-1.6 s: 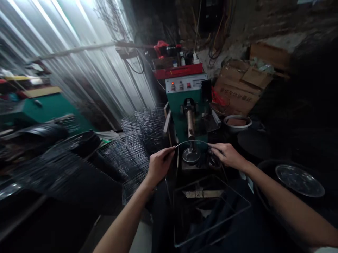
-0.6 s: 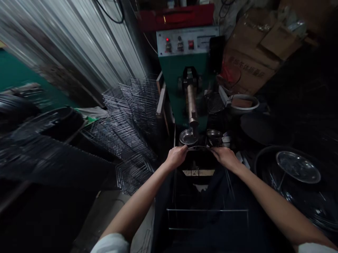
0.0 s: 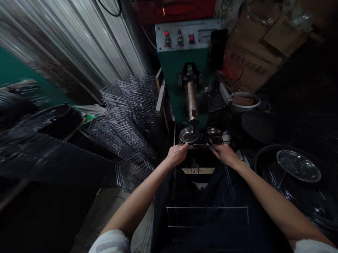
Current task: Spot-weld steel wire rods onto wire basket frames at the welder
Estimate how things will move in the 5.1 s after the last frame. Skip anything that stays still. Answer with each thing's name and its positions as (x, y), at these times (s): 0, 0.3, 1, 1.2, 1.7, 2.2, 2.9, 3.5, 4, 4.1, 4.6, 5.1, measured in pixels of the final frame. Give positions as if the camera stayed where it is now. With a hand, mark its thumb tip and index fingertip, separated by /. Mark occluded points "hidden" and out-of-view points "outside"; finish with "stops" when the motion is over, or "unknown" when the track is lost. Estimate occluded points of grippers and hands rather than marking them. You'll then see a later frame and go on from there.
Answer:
wire basket frame with arched handle: (206, 205) (205, 202) (213, 191) (213, 190) (212, 195) (212, 197) (210, 191) (194, 188) (191, 171) (190, 168) (187, 153) (183, 151)
short steel wire piece: hidden hidden hidden hidden hidden hidden hidden hidden hidden hidden (281, 146) (216, 140)
left hand: (186, 149)/(187, 150) (183, 145)/(185, 145) (183, 139)/(186, 140) (183, 139)/(185, 140) (182, 142)/(186, 141) (182, 142)/(186, 140) (182, 139)/(181, 141) unknown
right hand: (212, 149)/(210, 150) (209, 144)/(209, 146) (209, 138)/(209, 140) (209, 138)/(210, 141) (209, 139)/(209, 141) (210, 139)/(208, 138) (209, 138)/(207, 138) (240, 154)/(234, 150) (285, 164)/(290, 165) (287, 164)/(291, 164) (278, 145)/(279, 146) (218, 141)/(218, 141)

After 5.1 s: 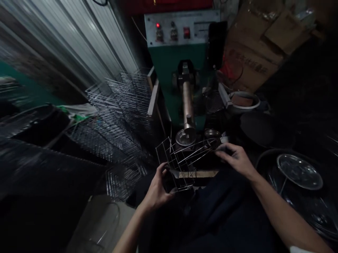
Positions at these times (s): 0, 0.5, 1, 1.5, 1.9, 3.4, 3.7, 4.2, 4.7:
wire basket frame with arched handle: (178, 162) (172, 163) (169, 161) (170, 158) (168, 154) (169, 161) (157, 161) (159, 151) (154, 142)
short steel wire piece: (215, 150) (196, 149) (191, 147) (191, 144) hidden hidden hidden hidden hidden
short steel wire piece: hidden hidden hidden hidden hidden hidden (239, 165) (194, 154) (192, 146)
left hand: (174, 189)/(168, 163) (167, 188)/(164, 161) (165, 185)/(162, 160) (163, 180)/(162, 156) (161, 174)/(161, 151) (169, 193)/(157, 166) (157, 197)/(145, 167) (151, 186)/(142, 157) (144, 173)/(136, 146)
right hand: (218, 152)/(217, 151) (203, 153)/(192, 152) (195, 151)/(188, 150) (194, 148)/(189, 147) (195, 144)/(193, 143) (291, 163)/(294, 167) (243, 168)/(239, 161) (202, 159)/(191, 156) (200, 151)/(190, 148)

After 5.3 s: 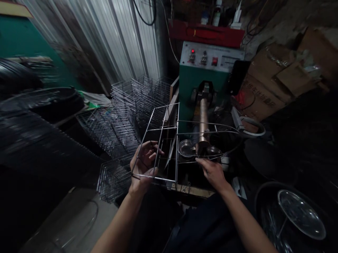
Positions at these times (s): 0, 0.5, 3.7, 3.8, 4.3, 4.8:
wire basket frame: hidden hidden (177, 170) (187, 174) (183, 170) (187, 167)
U-shaped steel wire rod: hidden hidden hidden outside (221, 171) (213, 166)
left hand: (159, 168)/(155, 143) (160, 162)/(157, 141) (183, 200)/(176, 172) (183, 207)/(177, 173) (181, 197)/(176, 168) (183, 191)/(179, 163)
right hand: (204, 165)/(195, 160) (205, 162)/(200, 158) outside outside (233, 165)/(240, 174) (224, 160)/(231, 168)

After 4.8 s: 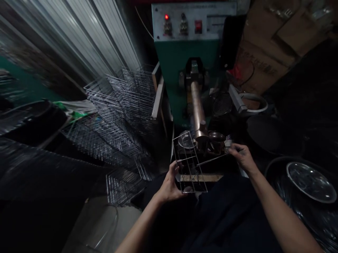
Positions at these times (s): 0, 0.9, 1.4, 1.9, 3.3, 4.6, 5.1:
wire basket frame: (189, 163) (191, 155) (191, 152) (191, 152) (191, 156) (193, 162) (193, 162)
U-shaped steel wire rod: (217, 156) (214, 147) (215, 145) (214, 149) (214, 151) hidden hidden
U-shaped steel wire rod: hidden hidden hidden hidden (307, 160) (215, 152) (216, 150)
left hand: (190, 188)/(179, 161) (189, 177)/(181, 152) (189, 173)/(183, 149) (192, 174)/(184, 150) (193, 173)/(184, 151) (192, 187)/(182, 159) (192, 186)/(184, 160)
right hand: (228, 148)/(237, 155) (224, 142)/(229, 147) (223, 140)/(228, 145) unknown

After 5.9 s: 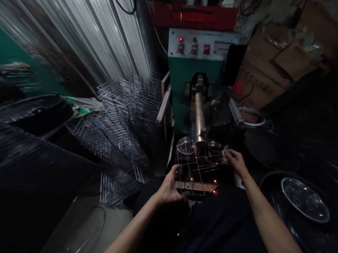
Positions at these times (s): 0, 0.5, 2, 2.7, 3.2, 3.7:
wire basket frame: (191, 170) (176, 199) (192, 166) (192, 161) (194, 166) (192, 161)
U-shaped steel wire rod: (214, 162) (209, 196) hidden hidden hidden hidden
left hand: (187, 195)/(183, 169) (159, 244)/(162, 173) (188, 174)/(179, 149) (188, 172)/(179, 147) (190, 190)/(184, 159) (187, 183)/(183, 157)
right hand: (225, 154)/(228, 159) (227, 199)/(225, 192) (214, 150)/(221, 155) (215, 149)/(222, 154) (216, 156)/(219, 159) (213, 153)/(218, 156)

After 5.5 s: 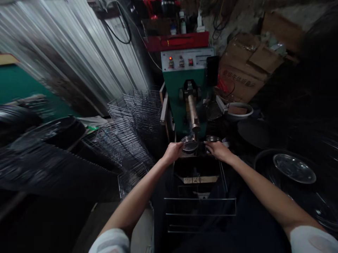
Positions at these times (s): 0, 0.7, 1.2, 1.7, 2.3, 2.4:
wire basket frame: (200, 200) (209, 207) (212, 197) (214, 197) stops
left hand: (184, 145)/(186, 145) (188, 151)/(189, 153) (188, 144)/(189, 146) stops
right hand: (206, 144)/(203, 142) (205, 149)/(204, 151) (205, 143)/(205, 146) stops

